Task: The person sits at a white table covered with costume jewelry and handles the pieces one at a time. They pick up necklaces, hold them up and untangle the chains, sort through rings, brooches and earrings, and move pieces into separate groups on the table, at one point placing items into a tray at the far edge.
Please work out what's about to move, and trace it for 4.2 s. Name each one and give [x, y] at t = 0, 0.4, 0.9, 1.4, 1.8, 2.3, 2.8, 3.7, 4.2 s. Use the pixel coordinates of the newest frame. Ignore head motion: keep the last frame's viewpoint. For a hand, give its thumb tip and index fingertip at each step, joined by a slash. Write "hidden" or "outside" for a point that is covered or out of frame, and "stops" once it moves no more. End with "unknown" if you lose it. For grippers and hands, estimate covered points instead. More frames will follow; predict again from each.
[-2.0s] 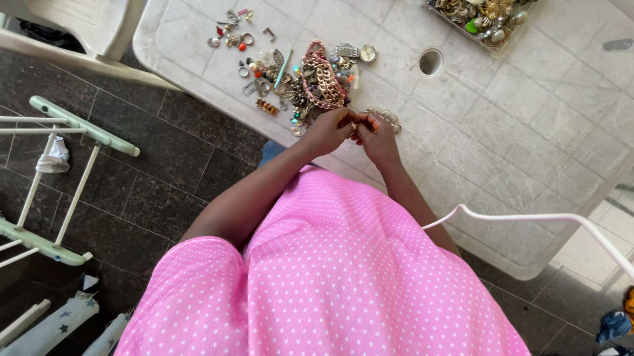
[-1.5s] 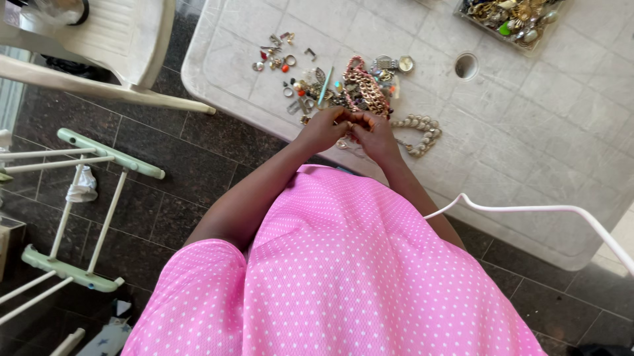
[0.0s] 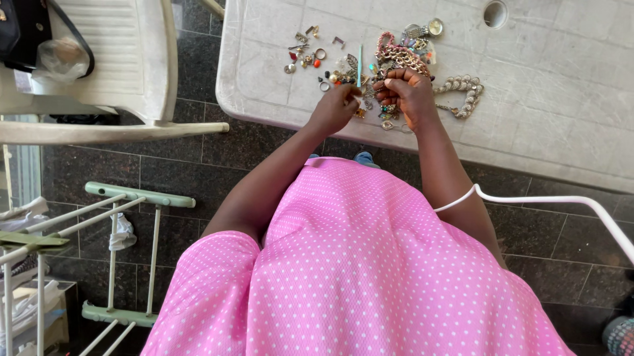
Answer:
dark and pearl beaded necklace: [383, 87] [388, 91] [387, 87] [382, 83] [387, 91] [392, 95] [416, 75] [438, 62] [454, 62]
left hand: [358, 102]/[359, 93] [382, 103]/[381, 95] [379, 78]/[383, 70] [367, 81]/[371, 77] [357, 87]/[361, 80] [373, 95]/[376, 74] [398, 94]/[400, 79] [369, 99]/[370, 92] [373, 66]/[376, 61]
right hand: [389, 80]/[386, 76] [407, 77]/[403, 72] [401, 86]/[400, 74] [389, 96]/[392, 88] [398, 96]/[400, 91] [404, 81]/[404, 80] [435, 70]/[430, 67] [500, 41]/[504, 33] [514, 50]/[519, 38]

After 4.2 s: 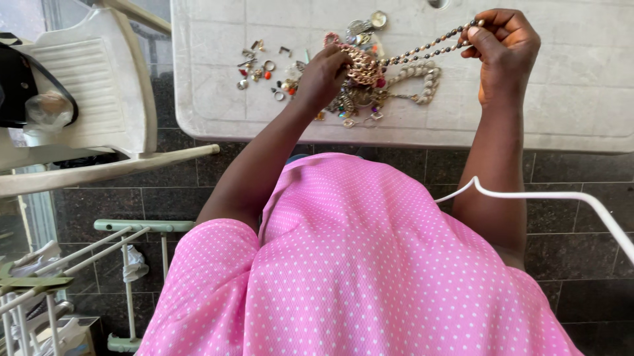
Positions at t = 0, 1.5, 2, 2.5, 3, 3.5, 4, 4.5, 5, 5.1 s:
dark and pearl beaded necklace: [421, 51] [421, 41] outside outside outside outside hidden hidden hidden hidden
left hand: [346, 67]/[348, 62] [352, 51]/[352, 35] [363, 6]/outside outside outside outside [401, 73]/[404, 66] [378, 166]/[379, 158] [384, 178]/[384, 168] [383, 180]/[383, 169]
right hand: [478, 31]/[480, 18] [495, 34]/[496, 17] outside outside outside outside [420, 73]/[418, 62] [398, 161]/[395, 151] [397, 188]/[394, 177] [395, 188]/[392, 177]

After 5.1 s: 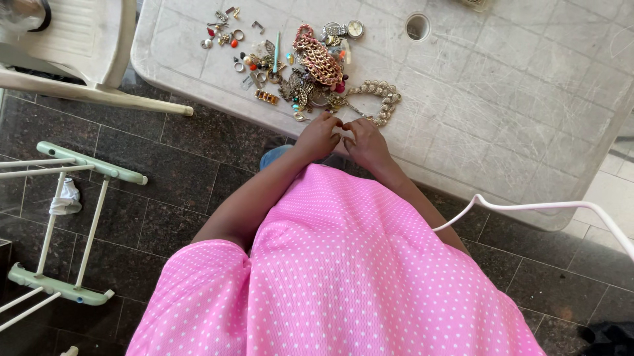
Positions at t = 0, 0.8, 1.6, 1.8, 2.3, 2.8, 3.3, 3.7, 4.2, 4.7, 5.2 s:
metal chain necklace with filigree leaves: [293, 88] [312, 86] [317, 78] [319, 76] [324, 77] [321, 64] [333, 59] [332, 64] [335, 57] [334, 57] [333, 52]
left hand: [337, 136]/[340, 125] [299, 126]/[301, 117] [300, 109]/[303, 103] [308, 101]/[311, 93] [328, 81]/[325, 77] [334, 42]/[323, 41] [347, 33]/[336, 27] [342, 27]/[340, 23] [345, 31]/[340, 28] [332, 33]/[334, 32] [338, 42]/[335, 35]
right hand: [345, 140]/[345, 128] [321, 101]/[320, 86] [334, 88]/[337, 87] [338, 83]/[340, 82] [340, 78]/[341, 78] [350, 60]/[349, 56] [344, 69]/[348, 47] [346, 70]/[352, 49] [340, 59]/[343, 48] [355, 53]/[359, 46] [323, 76]/[337, 57]

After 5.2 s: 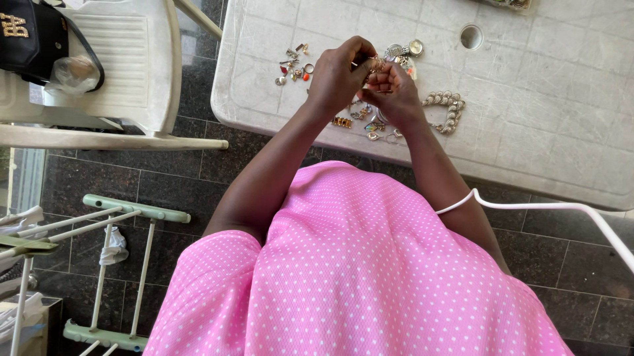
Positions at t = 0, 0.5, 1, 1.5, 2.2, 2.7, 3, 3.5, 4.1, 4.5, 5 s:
left hand: [373, 60]/[370, 54] [376, 58]/[370, 53] [366, 67]/[372, 52] [373, 81]/[371, 80] [373, 68]/[373, 67] [373, 68]/[372, 68] [371, 71]/[373, 69] [370, 56]/[372, 51] [371, 59]/[380, 53] [372, 53]/[380, 48] [356, 35]/[363, 34]
right hand: [359, 93]/[370, 73] [368, 84]/[376, 78] [385, 76]/[390, 63] [384, 78]/[391, 62] [393, 78]/[399, 55] [383, 90]/[386, 72] [390, 86]/[397, 73] [385, 89]/[393, 74] [397, 80]/[398, 69] [371, 102]/[372, 97] [380, 104]/[378, 94]

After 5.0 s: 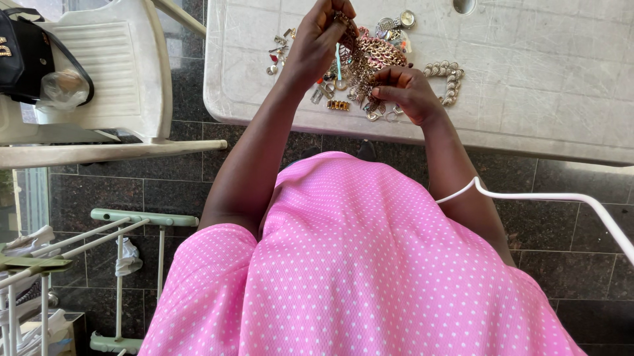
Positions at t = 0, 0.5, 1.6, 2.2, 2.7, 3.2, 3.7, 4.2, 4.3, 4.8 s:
metal chain necklace with filigree leaves: [359, 65] [344, 54] [349, 57] [379, 85] [380, 80] [378, 87] [380, 89] [386, 91] [388, 94] [390, 94]
left hand: [344, 20]/[351, 18] [317, 5]/[329, 6] [291, 29]/[284, 28] [327, 65]/[325, 64] [342, 60]/[347, 55] [328, 59]/[329, 59] [335, 55]/[333, 53] [331, 36]/[339, 32] [343, 35]/[354, 33] [393, 65]/[393, 57]
right hand: [375, 91]/[373, 80] [388, 97]/[383, 87] [465, 57]/[468, 63] [465, 49]/[466, 54] [454, 62]/[454, 67] [453, 66]/[454, 69] [453, 66]/[452, 69] [472, 65]/[469, 60] [467, 64]/[463, 57] [396, 74]/[395, 61]

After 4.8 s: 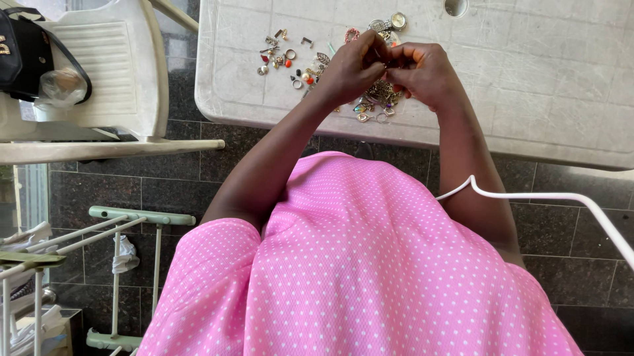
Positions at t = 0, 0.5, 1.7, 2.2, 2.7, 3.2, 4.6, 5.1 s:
metal chain necklace with filigree leaves: [379, 93] [374, 92] [392, 70] [403, 89] [417, 86] [420, 92] [402, 56] [409, 55]
left hand: [382, 64]/[382, 57] [381, 74]/[383, 70] [413, 33]/[420, 26] outside [329, 17]/[337, 12] [328, 17]/[335, 13] outside [424, 36]/[434, 28]
right hand: [385, 73]/[384, 61] [383, 66]/[381, 61] [377, 96]/[373, 78] [417, 88]/[409, 79] [435, 84]/[420, 76] [441, 74]/[421, 75] [411, 66]/[409, 55] [442, 5]/[425, 14]

